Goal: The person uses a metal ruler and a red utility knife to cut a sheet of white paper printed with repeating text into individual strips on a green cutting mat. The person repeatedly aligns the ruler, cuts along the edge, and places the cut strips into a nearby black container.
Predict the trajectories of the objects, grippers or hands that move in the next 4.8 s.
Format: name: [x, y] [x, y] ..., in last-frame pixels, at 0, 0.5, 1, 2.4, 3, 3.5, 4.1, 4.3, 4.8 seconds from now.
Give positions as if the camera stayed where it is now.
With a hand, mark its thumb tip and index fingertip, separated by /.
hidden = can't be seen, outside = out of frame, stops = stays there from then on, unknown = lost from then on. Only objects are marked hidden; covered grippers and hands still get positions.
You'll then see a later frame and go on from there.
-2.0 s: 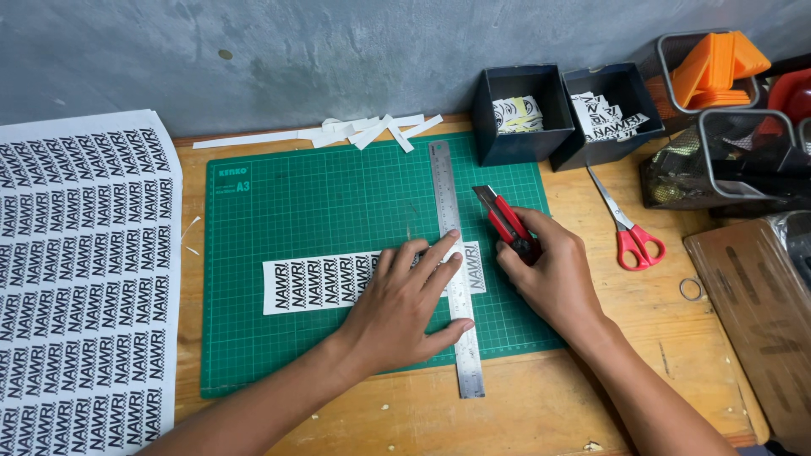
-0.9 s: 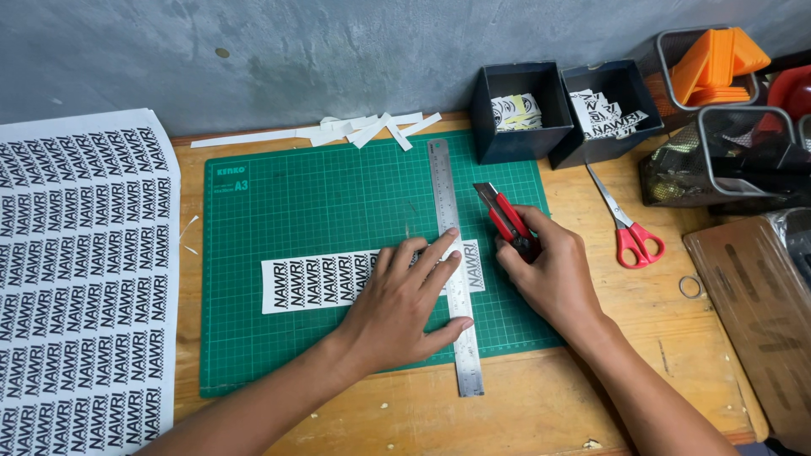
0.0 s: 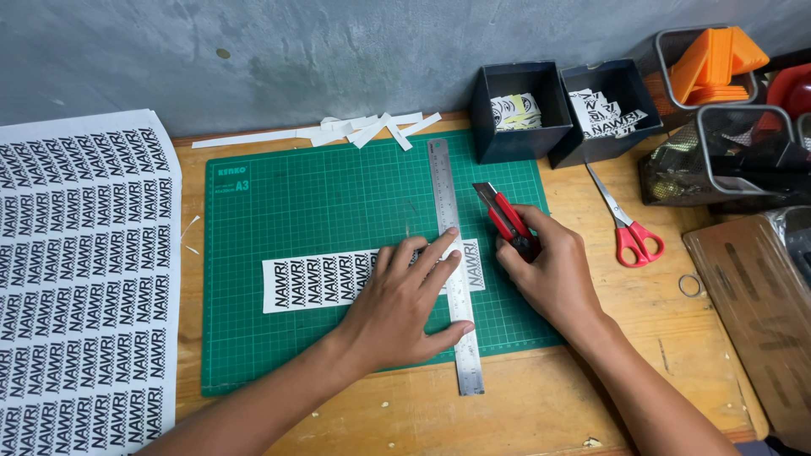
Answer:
red utility knife: [507, 219] [507, 219] [510, 220] [474, 298] [475, 306] [492, 328] [490, 308] [500, 298] [568, 194]
small NAWRI paper label: hidden hidden hidden hidden hidden [467, 266] [472, 261] [484, 245] [569, 127]
left hand: [469, 325]/[457, 260] [469, 325]/[456, 259] [472, 329]/[457, 262] [466, 327]/[453, 274] [468, 327]/[462, 262] [472, 330]/[461, 266] [472, 332]/[467, 261] [473, 338]/[475, 250] [473, 316]/[495, 203]
right hand: [505, 242]/[499, 214] [505, 243]/[500, 217] [502, 242]/[508, 204] [482, 332]/[478, 270] [479, 346]/[485, 285] [495, 353]/[493, 294] [508, 326]/[479, 274] [520, 317]/[489, 257] [582, 213]/[556, 148]

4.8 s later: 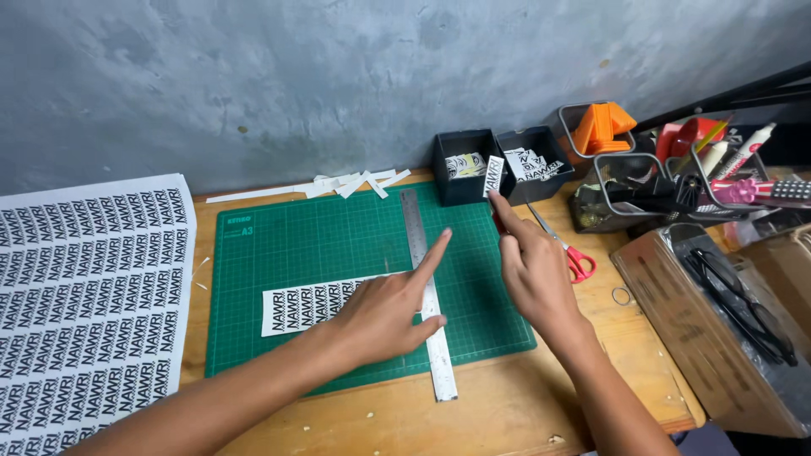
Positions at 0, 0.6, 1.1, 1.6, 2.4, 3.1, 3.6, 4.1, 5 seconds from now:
red utility knife: [501, 224] [547, 203] [501, 239] [455, 264] [451, 263] [453, 269] stops
long printed paper strip: [347, 304] [347, 304] [347, 304] [362, 300] stops
small NAWRI paper label: [493, 176] [544, 164] [535, 164] hidden hidden hidden hidden hidden hidden
left hand: [437, 325]/[446, 233] [529, 219]/[539, 165] [436, 278]/[460, 233] [400, 295]/[414, 252] [433, 317]/[429, 263] [441, 326]/[426, 264] [441, 325]/[425, 263] [440, 323]/[425, 263] [436, 326]/[423, 280]
right hand: [512, 237]/[489, 192] [563, 211]/[548, 173] [512, 254]/[496, 216] [462, 274]/[448, 237] [460, 278]/[450, 240] [449, 288]/[450, 242] stops

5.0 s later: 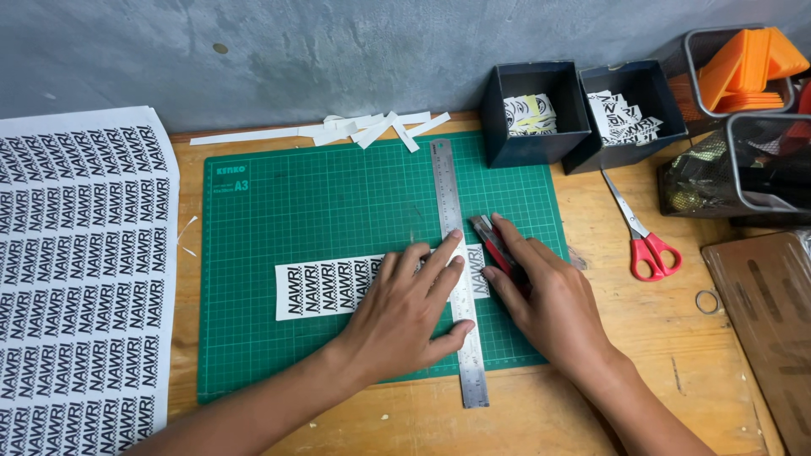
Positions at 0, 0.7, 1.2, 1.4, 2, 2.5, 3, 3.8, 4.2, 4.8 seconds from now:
left hand: [471, 321]/[459, 263] [472, 321]/[458, 273] [480, 335]/[458, 273] stops

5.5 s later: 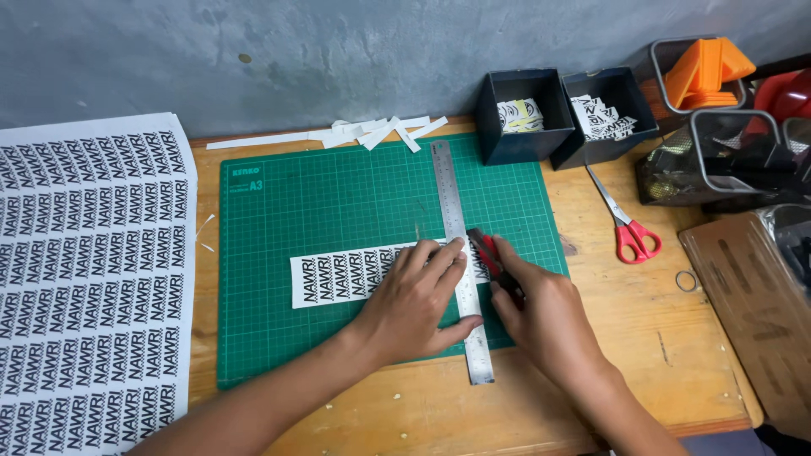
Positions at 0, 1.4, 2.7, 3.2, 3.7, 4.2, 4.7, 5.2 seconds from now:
red utility knife: [490, 260] [486, 309] [536, 280] [613, 159] [538, 224] [506, 222] [505, 225] [501, 229]
small NAWRI paper label: hidden [476, 259] [524, 212] [611, 107] [599, 112] stops
left hand: [481, 320]/[463, 260] [478, 318]/[462, 260] [481, 338]/[484, 234] [587, 207]/[608, 110] [448, 285]/[454, 250] [446, 275]/[461, 242] [454, 261]/[455, 257] [476, 292]/[462, 242]
right hand: [500, 290]/[491, 236] [493, 360]/[497, 296] [546, 309]/[526, 240] [616, 177]/[610, 119] [546, 253]/[538, 192] [508, 251]/[509, 192] [509, 251]/[511, 194] [506, 254]/[507, 199]

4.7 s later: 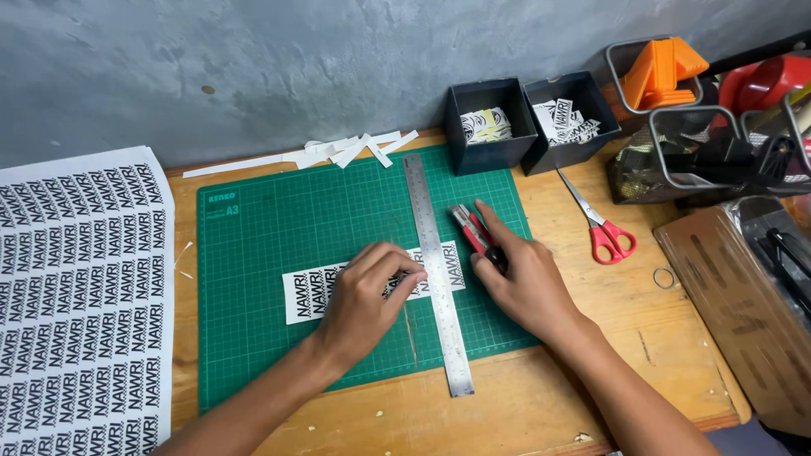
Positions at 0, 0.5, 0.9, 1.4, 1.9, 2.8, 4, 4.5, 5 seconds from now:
left hand: [424, 274]/[424, 270] [448, 304]/[432, 254] [452, 314]/[430, 257] [455, 318]/[433, 258] [453, 316]/[434, 260] stops

